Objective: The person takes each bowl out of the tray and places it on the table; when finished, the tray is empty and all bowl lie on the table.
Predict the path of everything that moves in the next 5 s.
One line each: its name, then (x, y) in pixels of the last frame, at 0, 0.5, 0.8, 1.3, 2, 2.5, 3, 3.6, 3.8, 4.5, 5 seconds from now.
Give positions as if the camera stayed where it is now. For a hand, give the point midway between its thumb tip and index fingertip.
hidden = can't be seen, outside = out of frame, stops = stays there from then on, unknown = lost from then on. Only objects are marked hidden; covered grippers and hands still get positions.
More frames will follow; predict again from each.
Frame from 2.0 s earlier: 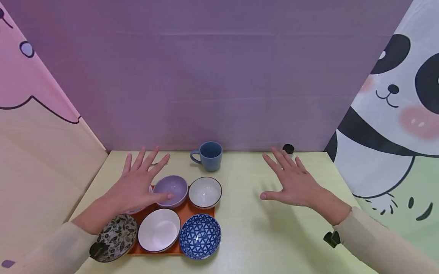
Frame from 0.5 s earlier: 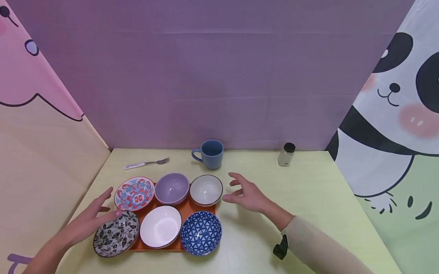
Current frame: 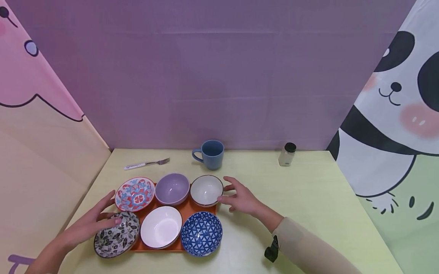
small off-white bowl with dark rim: (207, 191) (207, 191) (206, 191) (206, 191) (208, 189) (216, 181) (228, 178) (243, 183) (245, 183) stops
purple bowl: (173, 190) (173, 190) (173, 190) (173, 190) (173, 190) (175, 189) (179, 189) (186, 189) (188, 189) (192, 190) (192, 189)
red and blue floral bowl: (135, 195) (135, 195) (135, 195) (135, 195) (136, 195) (137, 195) (141, 195) (149, 195) (152, 195) (156, 193) (157, 193)
left hand: (113, 201) (113, 202) (113, 202) (110, 202) (112, 202) (113, 203) (115, 200) (123, 201) (127, 200) (134, 196) (127, 192)
right hand: (214, 186) (213, 185) (211, 187) (212, 185) (214, 183) (223, 176) (234, 175) (248, 181) (250, 181) (253, 183) (248, 174)

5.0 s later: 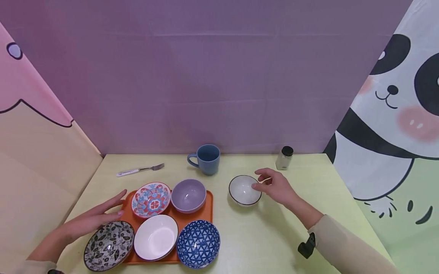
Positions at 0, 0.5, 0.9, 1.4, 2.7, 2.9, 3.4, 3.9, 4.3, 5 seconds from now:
purple bowl: (189, 196) (189, 196) (189, 196) (189, 196) (189, 197) (189, 197) (189, 199) (192, 196) (207, 187) (253, 179)
right hand: (246, 179) (211, 183) (198, 189) (194, 192) (195, 189) (195, 189) (196, 189) (200, 184) (215, 177) (260, 173)

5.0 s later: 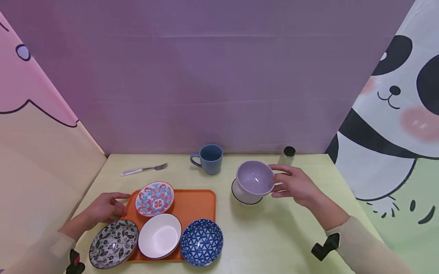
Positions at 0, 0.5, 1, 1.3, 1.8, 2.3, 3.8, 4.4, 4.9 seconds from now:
purple bowl: (255, 179) (283, 179) (287, 186) (286, 188) stops
right hand: (263, 173) (288, 175) (293, 183) (291, 185) (289, 187) (290, 188) (233, 169) (187, 182) (170, 186)

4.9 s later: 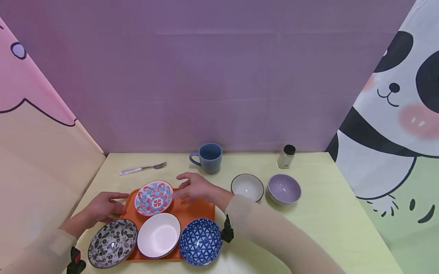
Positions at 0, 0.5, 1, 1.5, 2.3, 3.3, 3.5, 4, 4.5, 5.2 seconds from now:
red and blue floral bowl: (154, 198) (154, 198) (154, 198) (154, 198) (154, 198) (163, 195) (163, 195) (167, 194) (184, 190) (227, 180)
right hand: (169, 185) (168, 188) (168, 189) (166, 191) (163, 191) (171, 187) (173, 186) (178, 184) (193, 181) (234, 174)

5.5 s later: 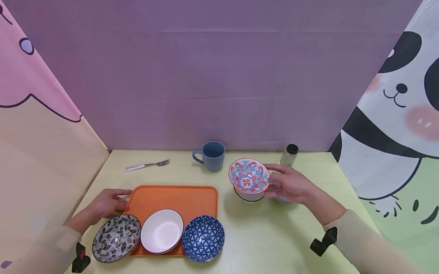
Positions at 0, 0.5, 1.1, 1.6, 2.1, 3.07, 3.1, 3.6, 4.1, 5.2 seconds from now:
red and blue floral bowl: (249, 177) (276, 174) (309, 176) (327, 180) (328, 188) (326, 191) stops
right hand: (256, 172) (283, 171) (315, 175) (330, 182) (331, 190) (327, 193) (327, 193) (327, 194) (334, 193) (273, 189)

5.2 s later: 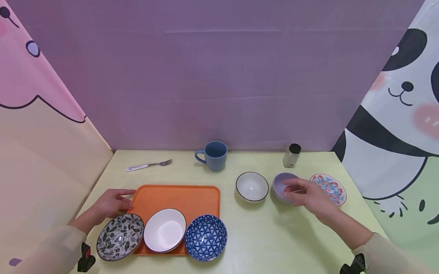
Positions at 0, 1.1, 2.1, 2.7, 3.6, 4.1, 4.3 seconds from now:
right hand: (276, 188) (231, 210) (217, 229) (214, 230) (214, 228) (217, 226) (220, 223)

